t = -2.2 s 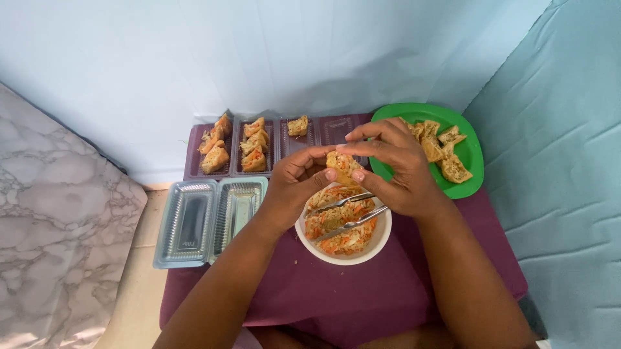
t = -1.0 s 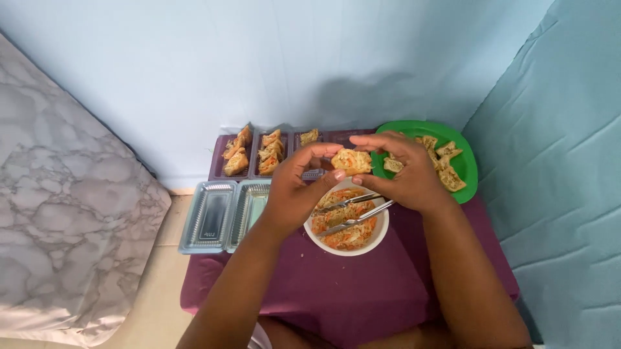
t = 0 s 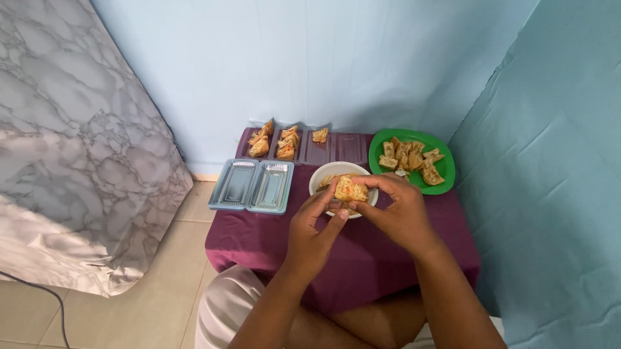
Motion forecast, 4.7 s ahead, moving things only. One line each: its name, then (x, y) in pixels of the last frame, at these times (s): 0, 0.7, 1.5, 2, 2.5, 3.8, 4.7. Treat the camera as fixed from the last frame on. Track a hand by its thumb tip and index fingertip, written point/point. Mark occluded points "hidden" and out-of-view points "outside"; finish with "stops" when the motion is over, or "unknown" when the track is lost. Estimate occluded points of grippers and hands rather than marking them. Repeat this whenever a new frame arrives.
vegetable-stuffed fried tofu piece: (350, 189) (359, 193) (341, 148) (330, 139) (330, 146) (327, 148) (325, 149)
left hand: (345, 211)/(334, 179) (347, 215)/(336, 181) (309, 150)/(305, 139) (307, 123)/(307, 134) (303, 127)/(308, 147) (306, 130)/(311, 152) (306, 132)/(311, 155)
right hand: (351, 206)/(355, 182) (361, 210)/(364, 184) (348, 159)/(347, 141) (337, 144)/(334, 133) (336, 152)/(334, 141) (334, 154)/(329, 137) (335, 159)/(322, 138)

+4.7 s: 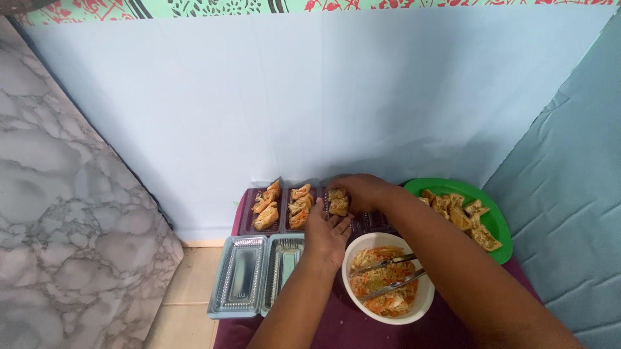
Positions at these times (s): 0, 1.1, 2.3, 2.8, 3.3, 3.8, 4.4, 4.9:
left hand: (317, 194)/(322, 213) (317, 190)/(325, 209) (373, 285)/(375, 236) (402, 315)/(367, 255) (376, 318)/(341, 269) (394, 321)/(359, 267) (396, 323)/(361, 270) (391, 320)/(361, 269)
right hand: (351, 218)/(332, 191) (348, 205)/(326, 179) (390, 287)/(371, 225) outside/(405, 289) (399, 314)/(411, 269) (390, 309)/(405, 262) stops

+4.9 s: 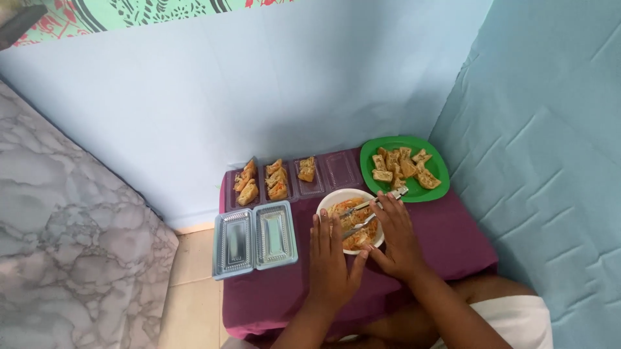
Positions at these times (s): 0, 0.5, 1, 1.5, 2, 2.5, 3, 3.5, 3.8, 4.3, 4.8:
left hand: (365, 251)/(336, 217) (361, 253)/(328, 218) (365, 252)/(333, 214) (361, 256)/(334, 220) (369, 249)/(358, 226) (418, 216)/(416, 188) (412, 183)/(400, 177) (414, 167)/(403, 177) (413, 162)/(400, 180) (417, 154)/(401, 186) (410, 148)/(396, 174)
right hand: (364, 243)/(371, 203) (368, 242)/(374, 205) (373, 236)/(382, 200) (388, 233)/(400, 209) (396, 230)/(395, 224) (430, 185)/(425, 171) (420, 194)/(410, 174) (416, 196)/(409, 181) (416, 195)/(410, 178) (412, 196)/(409, 180) (412, 194)/(410, 174)

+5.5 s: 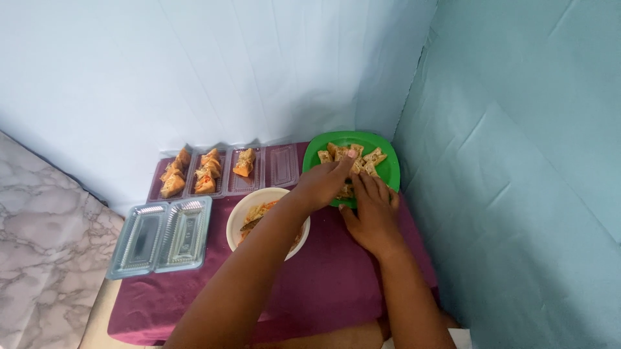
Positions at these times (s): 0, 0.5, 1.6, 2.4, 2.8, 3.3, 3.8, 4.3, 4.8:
fried tofu piece: (356, 167) (351, 168) (342, 204) (351, 180) (356, 181) stops
fried tofu piece: (342, 175) (342, 175) (342, 175) (341, 165) (341, 161) (326, 169) (304, 227) (251, 245) (252, 246)
metal tongs: (251, 225) (251, 225) (251, 225) (251, 225) (251, 225) (251, 225) (251, 225) (251, 225) (285, 227)
left hand: (349, 150)/(345, 169) (338, 154)/(339, 155) (327, 215)/(320, 202) (343, 155)/(335, 161) (338, 145)/(330, 158) (310, 166)/(320, 164) (291, 249)/(290, 228) (252, 257)/(234, 239) (251, 258)/(233, 243)
right hand: (343, 204)/(352, 175) (354, 192)/(357, 164) (355, 216)/(367, 205) (359, 195)/(360, 183) (344, 199)/(347, 189) (356, 192)/(356, 180) (311, 247)/(314, 220) (309, 239)/(340, 195) (321, 208)/(333, 194)

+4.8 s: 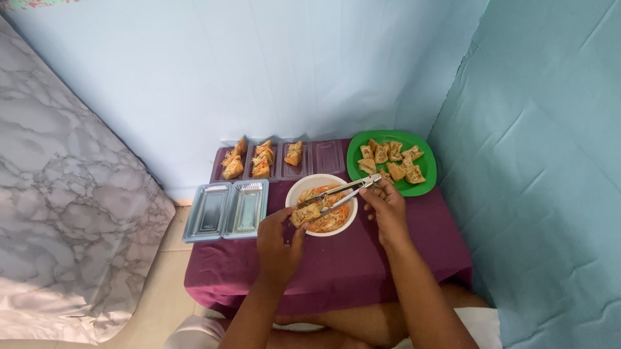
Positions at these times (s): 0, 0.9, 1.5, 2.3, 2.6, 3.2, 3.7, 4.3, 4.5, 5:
fried tofu piece: (306, 214) (292, 212) (300, 208) (306, 199) (308, 201) (309, 200) (301, 191) (302, 193) stops
metal tongs: (341, 195) (355, 197) (352, 194) (373, 202) (369, 205) (366, 206) (383, 189) (378, 195) (377, 197) (369, 204)
left hand: (305, 224)/(292, 209) (296, 220)/(281, 207) (301, 222)/(288, 203) (306, 213)/(298, 193) (308, 209)/(300, 193) (308, 208)/(302, 194) (296, 201)/(285, 188) (296, 203)/(289, 189) (298, 204)/(290, 190) (302, 205)/(293, 191)
right hand: (362, 189)/(371, 180) (346, 207)/(353, 187) (343, 213)/(341, 185) (362, 213)/(370, 189) (352, 211)/(361, 194) (348, 212)/(358, 195) (366, 193)/(382, 175) (363, 201)/(376, 183) (364, 202)/(376, 185) (354, 208)/(365, 193)

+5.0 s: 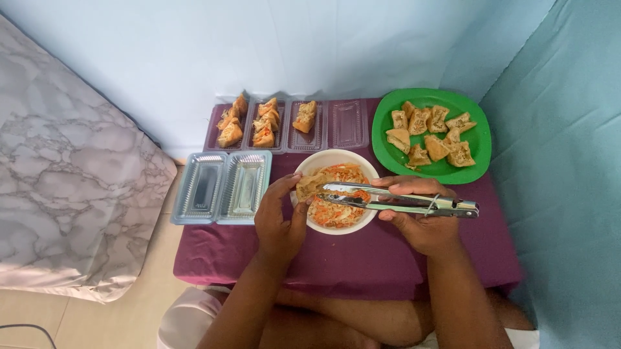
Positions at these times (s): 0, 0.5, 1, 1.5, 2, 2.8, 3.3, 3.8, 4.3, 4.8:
fried tofu piece: (311, 186) (312, 187) (311, 187) (311, 186) (309, 186) (297, 186) stops
metal tongs: (398, 200) (396, 201) (396, 202) (395, 202) (405, 198) (406, 182) (380, 194) (391, 189) (387, 195) (374, 188)
left hand: (308, 197)/(296, 179) (306, 197)/(296, 181) (307, 196)/(295, 180) (308, 198)/(297, 182) (306, 197)/(293, 179) (289, 196)/(284, 170) (288, 195)/(284, 173) (285, 196)/(280, 175) (287, 196)/(283, 176) (287, 194)/(283, 180)
right hand: (377, 210)/(393, 190) (371, 211)/(387, 194) (370, 210)/(387, 197) (369, 212)/(386, 195) (384, 210)/(406, 183) (383, 192)/(405, 167) (357, 206)/(365, 186) (366, 201)/(382, 176) (360, 208)/(375, 184) (357, 200)/(366, 175)

